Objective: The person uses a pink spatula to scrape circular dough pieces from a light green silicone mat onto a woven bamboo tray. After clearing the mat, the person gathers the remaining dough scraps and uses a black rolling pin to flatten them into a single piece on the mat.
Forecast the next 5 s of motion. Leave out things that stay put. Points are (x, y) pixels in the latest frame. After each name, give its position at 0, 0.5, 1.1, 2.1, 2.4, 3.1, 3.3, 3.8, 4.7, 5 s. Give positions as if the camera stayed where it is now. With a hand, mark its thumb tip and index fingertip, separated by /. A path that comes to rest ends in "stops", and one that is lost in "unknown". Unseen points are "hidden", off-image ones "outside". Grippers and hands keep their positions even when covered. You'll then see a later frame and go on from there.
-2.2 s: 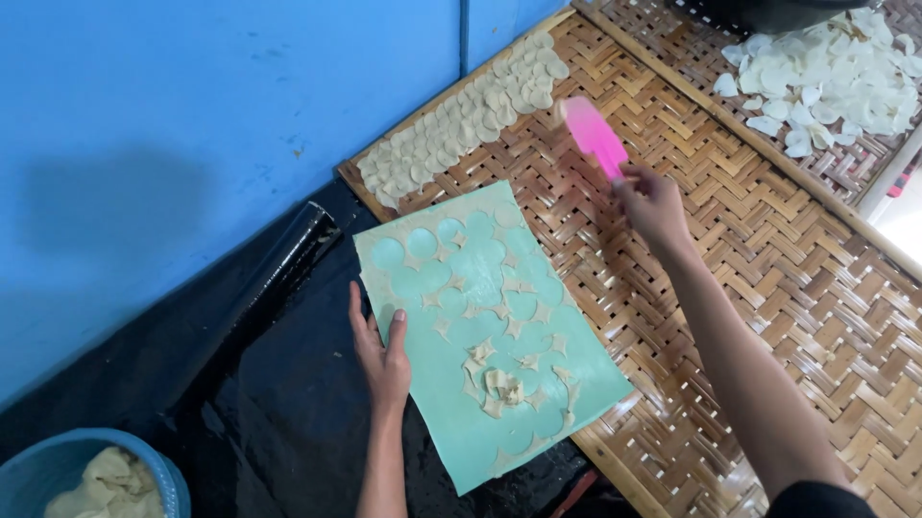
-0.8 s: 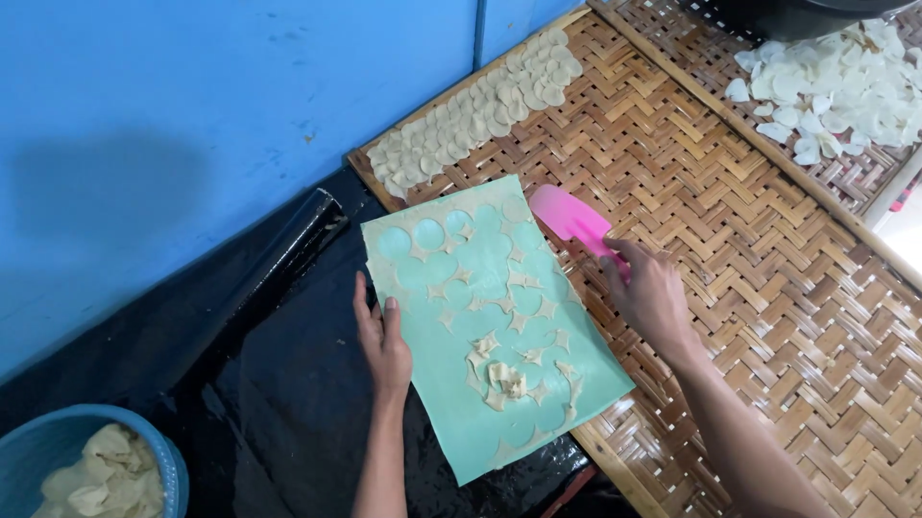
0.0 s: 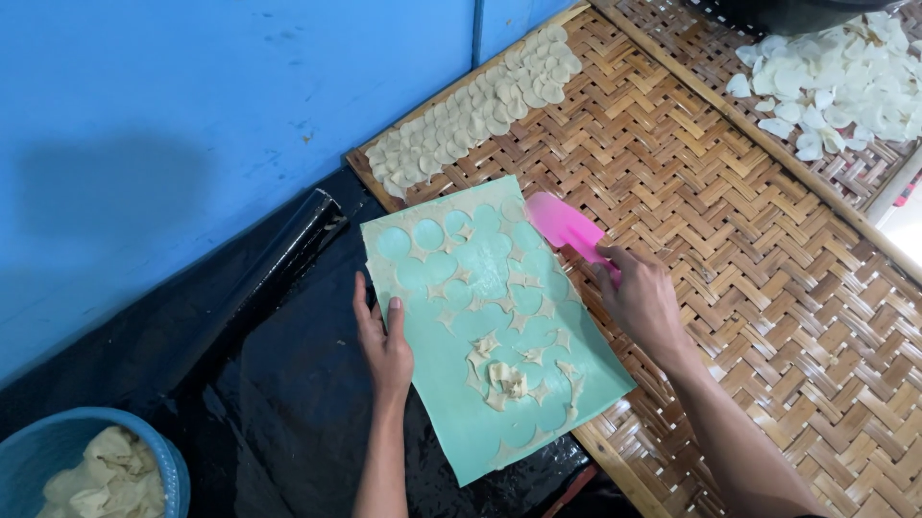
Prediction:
pink spatula: (586, 242) (564, 237) (609, 125) (592, 166) (543, 220) (444, 342) (451, 375) (480, 426) (393, 412) (476, 418)
light green silicone mat: (490, 325) (490, 326) (492, 330) (496, 328) (415, 375) (326, 402) (294, 435) (300, 401) (308, 404) (316, 401)
round dough piece: hidden (512, 209) (571, 83) hidden hidden hidden hidden hidden hidden hidden
left hand: (394, 302)/(358, 277) (395, 304)/(357, 279) (397, 307)/(360, 281) (380, 307)/(388, 281) (284, 367)/(295, 339) (192, 442)/(204, 423) (204, 486)/(157, 487) outside outside outside
right hand: (599, 266)/(601, 250) (587, 266)/(585, 254) (613, 149)/(618, 139) (612, 194)/(614, 175) (568, 257)/(567, 231) (482, 369)/(474, 342) (491, 402)/(477, 374) (525, 462)/(504, 429) (455, 436)/(419, 415) (539, 440)/(505, 411)

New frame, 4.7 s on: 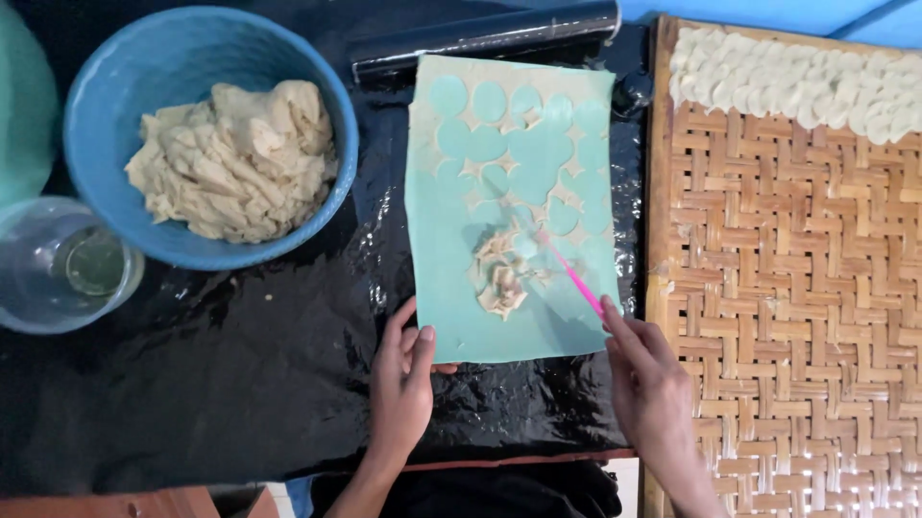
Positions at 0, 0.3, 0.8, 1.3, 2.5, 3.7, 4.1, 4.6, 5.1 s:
pink spatula: (576, 281) (621, 343) (608, 278) (645, 321) (643, 306) (607, 236) (641, 237) (616, 211) (557, 173)
light green silicone mat: (511, 209) (513, 213) (518, 214) (511, 215) (511, 217) (508, 259) stops
left hand: (425, 327)/(423, 300) (430, 317)/(420, 288) (428, 313)/(420, 284) (432, 306)/(412, 276) (427, 307)/(407, 280) (405, 332)/(394, 299) stops
right hand: (614, 344)/(606, 304) (666, 404)/(661, 362) (633, 336)/(637, 292) (669, 386)/(666, 351) (651, 370)/(660, 331) (659, 299)/(650, 246) (657, 301)/(666, 253) (644, 271)/(645, 225) (594, 221)/(585, 177)

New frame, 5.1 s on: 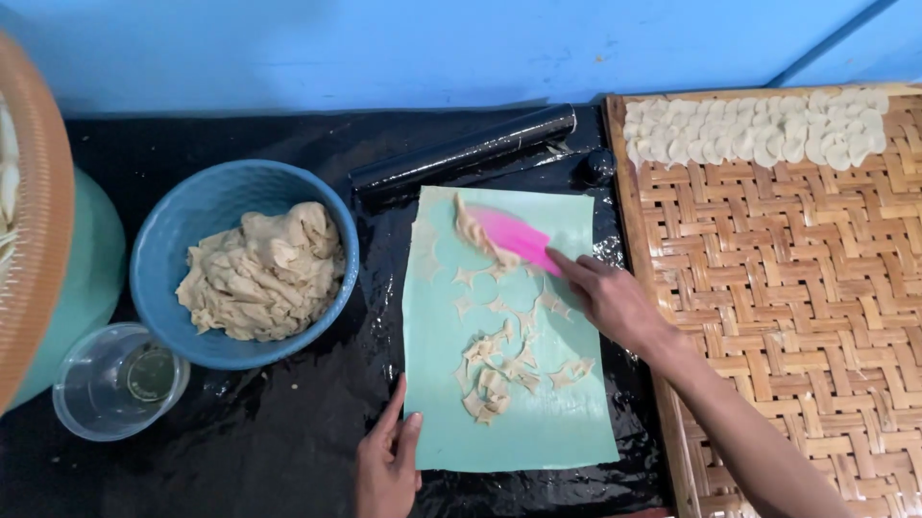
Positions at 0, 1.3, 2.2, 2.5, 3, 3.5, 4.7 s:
pink spatula: (529, 246) (625, 259) (608, 269) (567, 312) (611, 334) (612, 366) (561, 348)
light green silicone mat: (506, 328) (512, 300) (518, 297) (520, 293) (517, 286) stops
clump of dough scraps: (490, 381) (490, 381) (490, 381) (515, 335) (503, 332) (511, 328) (502, 332)
left hand: (418, 413)/(402, 383) (423, 381)/(417, 351) (422, 373)/(420, 345) (424, 372)/(423, 345) (416, 366)/(420, 341) (415, 365)/(418, 339) (423, 369)/(424, 341)
right hand: (570, 282)/(553, 246) (659, 311)/(648, 273) (646, 317)/(625, 284) (622, 348)/(601, 317) (647, 397)/(640, 358) (645, 441)/(639, 390) (598, 411)/(585, 362)

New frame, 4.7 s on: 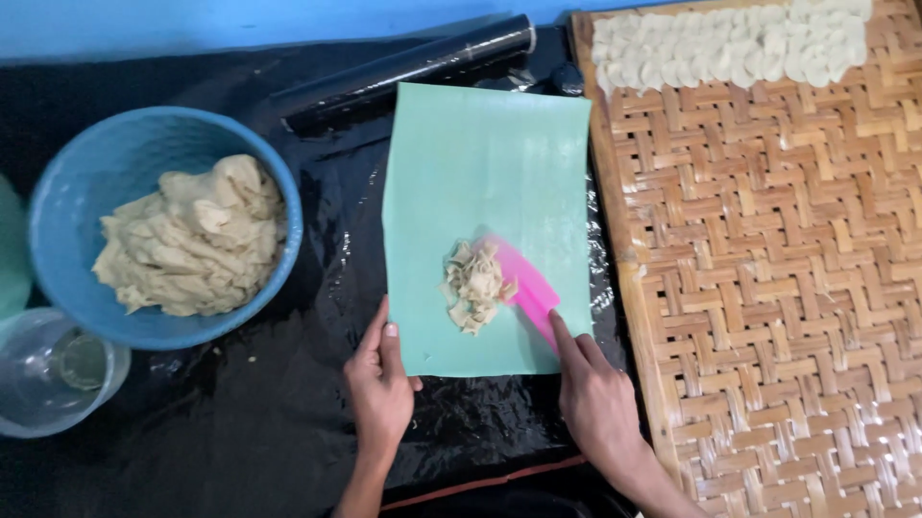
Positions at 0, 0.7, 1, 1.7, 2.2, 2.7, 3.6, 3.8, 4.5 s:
pink spatula: (536, 296) (544, 321) (499, 315) (663, 230) (639, 230) stops
light green silicone mat: (488, 233) (491, 237) (495, 237) (508, 253) (492, 250) (508, 252) stops
black rolling pin: (405, 75) (405, 75) (405, 75) (405, 75) (394, 119) (364, 183) (365, 234) (384, 241) (435, 300)
clump of dough scraps: (475, 283) (463, 312) (442, 318) (454, 324) (454, 324) (461, 332) (449, 326) (457, 327) (457, 327)
left hand: (392, 326)/(393, 298) (391, 332)/(395, 304) (395, 331)/(397, 305) (372, 183)/(367, 123) (366, 174)/(340, 132) (383, 286)/(336, 257) (371, 331)/(337, 302) (379, 339)/(346, 310) (390, 357)/(365, 309)
right hand: (577, 358)/(562, 309) (585, 385)/(573, 335) (556, 372)/(535, 326) (670, 315)/(685, 272) (525, 396)/(500, 362) (462, 368)/(463, 299) (472, 372)/(463, 332) (479, 328)/(480, 306) (496, 321)/(477, 303)

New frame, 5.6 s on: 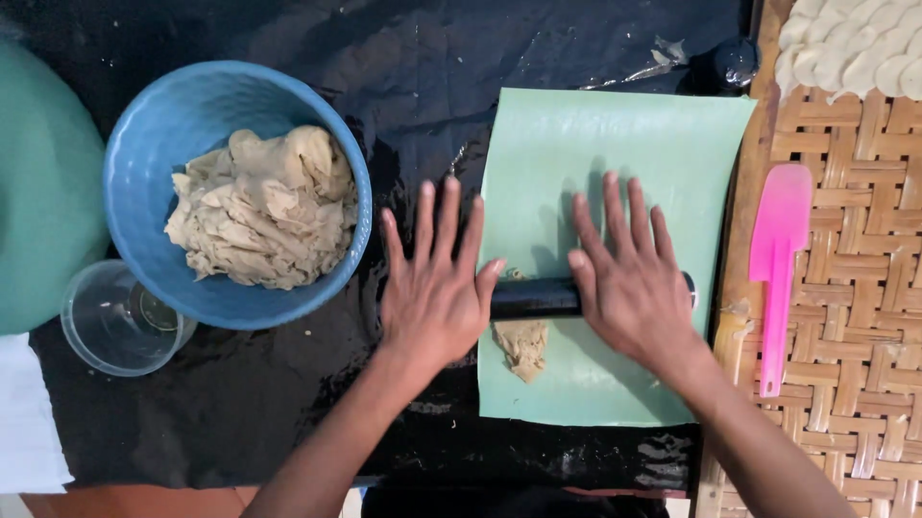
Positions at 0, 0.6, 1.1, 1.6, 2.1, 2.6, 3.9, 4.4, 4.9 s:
black rolling pin: (537, 298) (531, 297) (535, 319) (548, 238) (529, 316) (535, 333) (532, 311) (531, 288) (528, 316)
left hand: (499, 259)/(475, 199) (485, 318)/(476, 264) (490, 341)/(476, 285) (520, 172)/(486, 102) (482, 331)/(473, 281) (507, 351)/(472, 286) (506, 325)/(474, 256) (516, 255)/(472, 174) (488, 336)/(467, 275)
right hand: (577, 256)/(582, 193) (611, 211)/(608, 187) (564, 331)/(586, 275) (584, 173)/(603, 111) (581, 311)/(601, 272) (575, 330)/(598, 272) (569, 307)/(591, 249) (572, 242)/(607, 172) (551, 335)/(574, 279)

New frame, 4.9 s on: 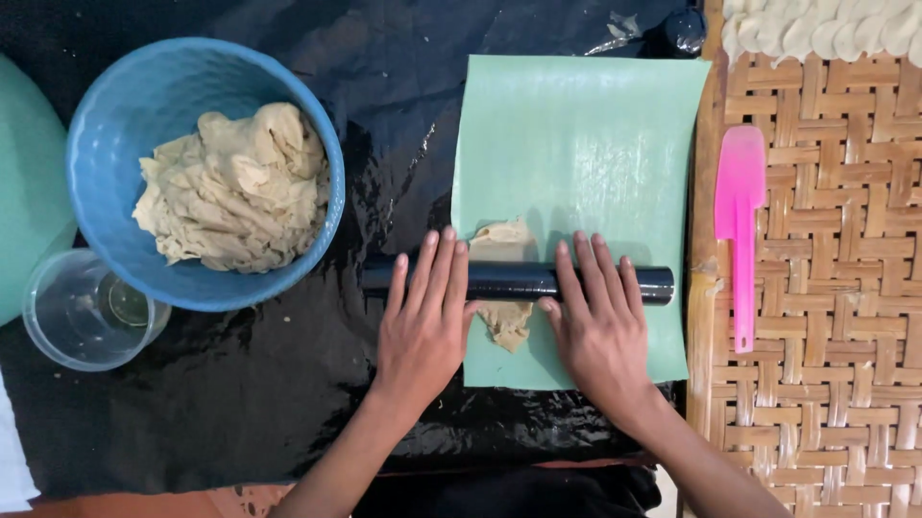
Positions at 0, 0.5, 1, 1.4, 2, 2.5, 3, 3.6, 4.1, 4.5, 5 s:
light green silicone mat: (575, 219) (575, 219) (572, 261) (567, 243) (567, 243) (567, 243) (567, 243) (564, 230) (554, 266) stops
black rolling pin: (517, 281) (532, 218) (512, 237) (503, 325) (510, 281) (510, 302) (521, 210) (501, 276) (504, 300) (510, 252) (502, 278)
left hand: (481, 304)/(458, 246) (503, 158)/(454, 93) (474, 262)/(464, 209) (471, 351)/(460, 305) (493, 246)/(451, 176) (497, 302)/(456, 241) (504, 139)/(444, 66) (453, 303)/(456, 259) (466, 330)/(444, 274) (477, 224)/(440, 162) (460, 313)/(445, 262)
right hand: (541, 300)/(560, 246) (550, 157)/(569, 92) (532, 143)/(552, 82) (534, 332)/(551, 276) (545, 253)/(563, 188) (545, 303)/(571, 240) (555, 139)/(590, 61) (548, 102)/(582, 4) (534, 305)/(533, 256) (538, 226)/(547, 165) (532, 282)/(552, 215)

